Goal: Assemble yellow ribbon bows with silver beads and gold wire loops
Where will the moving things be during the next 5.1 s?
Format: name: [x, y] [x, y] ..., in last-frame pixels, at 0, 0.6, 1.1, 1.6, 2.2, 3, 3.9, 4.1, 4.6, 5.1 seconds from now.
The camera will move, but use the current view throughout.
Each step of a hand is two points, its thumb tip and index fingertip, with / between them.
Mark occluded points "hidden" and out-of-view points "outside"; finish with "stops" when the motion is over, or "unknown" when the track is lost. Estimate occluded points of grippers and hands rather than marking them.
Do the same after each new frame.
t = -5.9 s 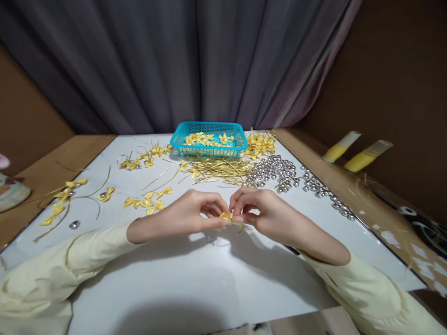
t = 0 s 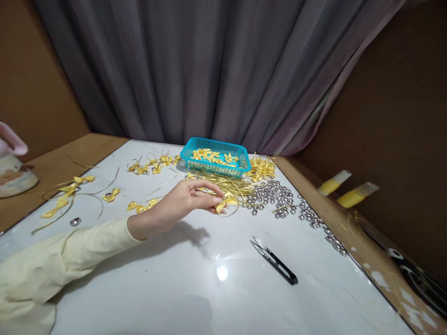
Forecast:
yellow ribbon bow with silver bead and gold loop: [226, 202] [232, 217] [233, 221] [235, 232] stops
sewing needle with thread: hidden hidden [267, 259] [245, 247] [245, 249] [241, 247] [238, 248] stops
left hand: [225, 200]/[222, 198] [230, 216]/[225, 208] [231, 221]/[229, 214] [231, 229]/[228, 227] [230, 229]/[230, 225] [230, 231]/[228, 228] [228, 231]/[228, 221] [229, 231]/[227, 226] [229, 232]/[226, 229] [229, 232]/[226, 225]

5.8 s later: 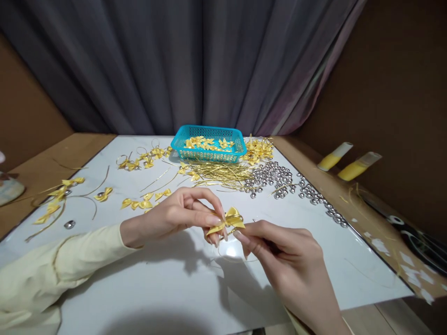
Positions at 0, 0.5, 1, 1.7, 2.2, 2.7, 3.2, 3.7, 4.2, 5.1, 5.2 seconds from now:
yellow ribbon bow with silver bead and gold loop: [226, 223] [225, 224] [226, 225] [224, 217] [223, 214] [226, 217] [229, 223] [229, 223] [229, 225] [228, 223] [229, 229]
left hand: [219, 222]/[221, 218] [220, 222]/[218, 219] [220, 224]/[220, 215] [222, 218]/[216, 213] [216, 219]/[218, 216] [222, 219]/[223, 215] [224, 224]/[223, 221] [224, 225]/[223, 222] [223, 226]/[222, 224] [224, 224]/[222, 223] [226, 231]/[223, 229]
right hand: [242, 233]/[238, 251] [240, 232]/[235, 250] [235, 232]/[235, 254] [250, 234]/[249, 227] [236, 231]/[228, 230] [246, 224]/[244, 210] [239, 231]/[231, 243] [239, 236]/[230, 251] [236, 233]/[230, 251] [290, 236]/[287, 242] [273, 227]/[267, 225]

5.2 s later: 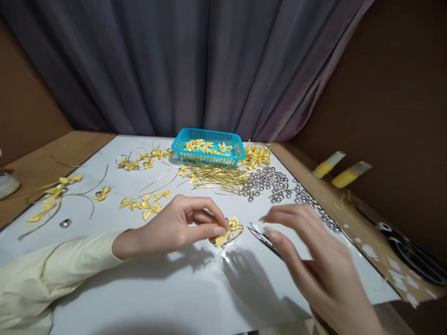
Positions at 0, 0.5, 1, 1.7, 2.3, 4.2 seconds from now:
yellow ribbon bow with silver bead and gold loop: [228, 231] [226, 246] [227, 246] [228, 253] [226, 255] [220, 259]
sewing needle with thread: hidden hidden [234, 221] [238, 233] [240, 240] hidden
left hand: [226, 233]/[223, 231] [226, 240]/[218, 237] [226, 242]/[224, 242] [228, 249]/[226, 247] [228, 253]/[224, 241] [218, 257]/[228, 257]
right hand: [271, 230]/[265, 228] [222, 224]/[237, 242] [235, 199]/[244, 221] [231, 247]/[214, 247] [244, 232]/[254, 254] [380, 145]/[361, 191]

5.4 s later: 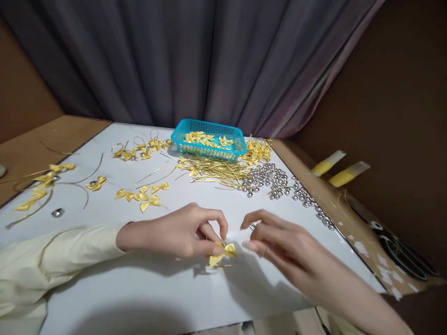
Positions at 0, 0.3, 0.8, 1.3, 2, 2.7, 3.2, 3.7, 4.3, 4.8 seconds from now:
yellow ribbon bow with silver bead and gold loop: [222, 254] [223, 263] [224, 257] [225, 260] [222, 265] [220, 261] [218, 243] [218, 234] [220, 230] [220, 231]
left hand: [221, 254]/[223, 245] [220, 258]/[221, 251] [226, 255]/[220, 246] [221, 259]/[213, 266] [213, 267]/[211, 272] [218, 260]/[215, 271] [215, 241]/[209, 253] [215, 234]/[211, 246] stops
right hand: [248, 233]/[254, 252] [229, 254]/[238, 272] [227, 257]/[244, 268] [229, 261]/[243, 265] [227, 266]/[237, 264] [224, 256]/[233, 257] [327, 204]/[327, 211] unknown

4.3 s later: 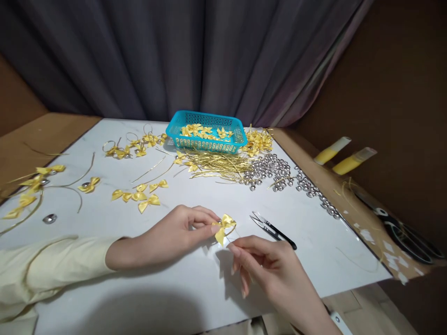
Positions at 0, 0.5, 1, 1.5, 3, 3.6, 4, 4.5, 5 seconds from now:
yellow ribbon bow with silver bead and gold loop: [224, 228] [224, 229] [224, 228] [223, 226] [222, 215] [226, 215] stops
sewing needle with thread: [228, 240] [228, 240] [227, 240] [224, 238] [224, 227] [223, 230] [227, 228] [230, 226] [230, 227]
left hand: [221, 228]/[218, 243] [221, 230]/[218, 243] [221, 228]/[219, 242] [218, 227]/[219, 240] [218, 216]/[218, 229] [222, 219]/[229, 227] [221, 222]/[230, 232] [221, 222]/[228, 232] [223, 223]/[225, 233]
right hand: [230, 249]/[229, 265] [228, 247]/[227, 265] [228, 246]/[228, 267] [227, 243]/[229, 268] [231, 237]/[229, 255] [235, 240]/[230, 256] [242, 242]/[232, 257] [246, 244]/[234, 256] [247, 241]/[227, 236]

